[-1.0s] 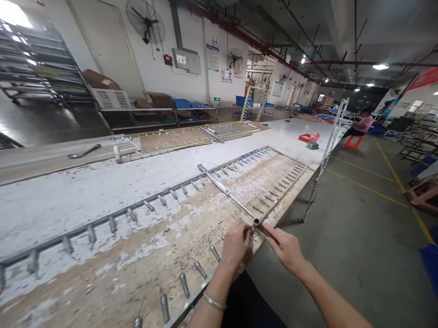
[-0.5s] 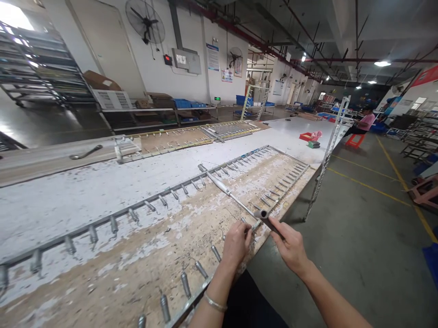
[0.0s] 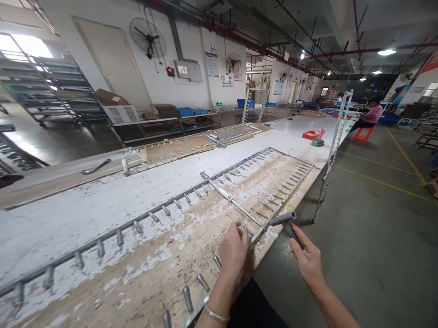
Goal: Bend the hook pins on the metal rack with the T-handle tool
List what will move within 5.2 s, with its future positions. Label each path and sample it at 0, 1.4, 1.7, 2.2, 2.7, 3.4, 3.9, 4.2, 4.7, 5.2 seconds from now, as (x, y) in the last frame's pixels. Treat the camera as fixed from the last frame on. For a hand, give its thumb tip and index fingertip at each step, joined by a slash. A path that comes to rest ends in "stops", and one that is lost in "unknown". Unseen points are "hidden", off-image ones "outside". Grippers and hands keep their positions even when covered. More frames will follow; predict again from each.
metal T-handle pipe tool: (287, 225) (291, 222) (287, 213) (281, 208) (280, 213) (279, 212) (274, 223) (282, 215) (282, 215) (280, 221)
left hand: (243, 230)/(239, 225) (255, 223)/(258, 222) (255, 223)/(258, 221) (258, 225)/(260, 225) (258, 226)/(261, 227) stops
right hand: (291, 239)/(290, 226) (295, 234)/(292, 225) (293, 226)/(290, 215) (288, 222)/(284, 208) (287, 226)/(280, 214) (287, 227)/(280, 215) (283, 232)/(276, 222) (291, 228)/(287, 215) (290, 230)/(283, 217) (288, 232)/(282, 217)

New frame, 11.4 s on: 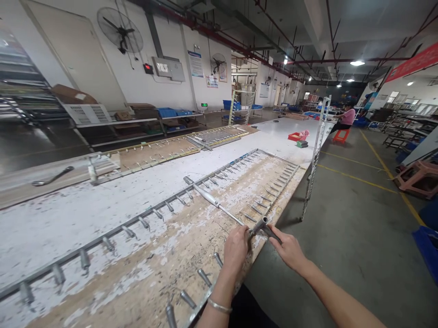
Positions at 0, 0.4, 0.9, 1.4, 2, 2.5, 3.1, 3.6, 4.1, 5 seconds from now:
metal T-handle pipe tool: (264, 228) (267, 226) (273, 217) (261, 227) (264, 218) (257, 226) (274, 213) (280, 221) (287, 229) (278, 237)
gray metal rack with hook pins: (216, 204) (218, 205) (216, 203) (217, 204) (217, 202) (216, 203) (219, 206) (217, 213) (222, 214) (225, 247)
left hand: (247, 230)/(250, 233) (247, 230)/(251, 232) (247, 234)/(251, 234) (247, 234)/(251, 234) (249, 233)/(252, 234) (247, 233)/(252, 234) (247, 235)/(250, 233) (202, 327)/(195, 317) (200, 323)/(202, 322) outside
right hand: (274, 235)/(267, 224) (274, 234)/(270, 223) (281, 231)/(276, 216) (269, 235)/(261, 224) (271, 231)/(264, 217) (266, 233)/(258, 221) (276, 226)/(278, 214) unknown

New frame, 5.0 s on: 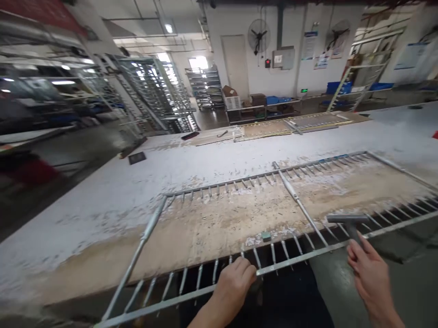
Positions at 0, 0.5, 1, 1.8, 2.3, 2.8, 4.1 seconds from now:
metal T-handle pipe tool: (350, 224) (289, 206) (241, 192) (183, 194) (180, 181) (184, 190) (184, 191)
gray metal rack with hook pins: (297, 199) (284, 194) (276, 185) (269, 185) stops
left hand: (251, 271)/(253, 277) (213, 235)/(216, 227) (174, 208)/(180, 207) (181, 199)/(183, 201) stops

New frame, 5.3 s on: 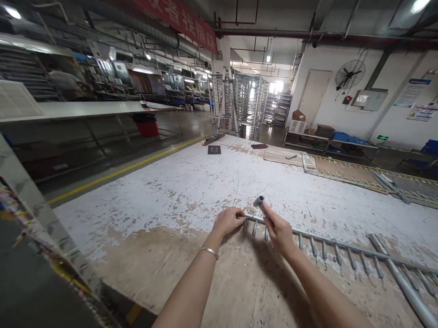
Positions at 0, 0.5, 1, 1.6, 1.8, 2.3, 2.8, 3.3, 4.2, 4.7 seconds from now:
metal T-handle pipe tool: (261, 205) (258, 205) (276, 199) (283, 210) (270, 208) (261, 215) (266, 206) (262, 215) (273, 207) (269, 208)
gray metal rack with hook pins: (404, 285) (404, 285) (407, 286) (412, 291) (413, 292) (409, 292) (411, 293) (409, 292) (417, 298) (417, 299)
left hand: (244, 219)/(244, 219) (244, 220)/(245, 219) (243, 212)/(243, 217) (253, 223)/(253, 221) stops
right hand: (266, 218)/(261, 205) (264, 218)/(259, 206) (281, 210)/(280, 200) (288, 223)/(285, 210) (274, 225)/(270, 209) (270, 225)/(265, 213) (272, 222)/(266, 208) (271, 224)/(265, 213) (279, 221)/(274, 207) (276, 221)/(271, 209)

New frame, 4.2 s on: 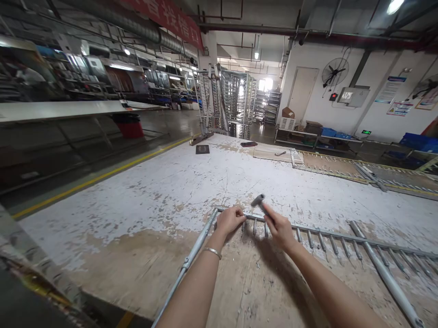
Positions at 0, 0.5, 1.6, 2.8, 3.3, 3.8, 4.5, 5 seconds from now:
metal T-handle pipe tool: (260, 203) (256, 205) (261, 200) (254, 211) (257, 200) (248, 214) (248, 213) (260, 199)
right hand: (266, 216)/(261, 203) (264, 217)/(259, 206) (266, 212)/(263, 200) (261, 219)/(257, 209) (261, 215)/(257, 201) (258, 224)/(252, 213) (259, 223)/(252, 212) (266, 215)/(263, 200)

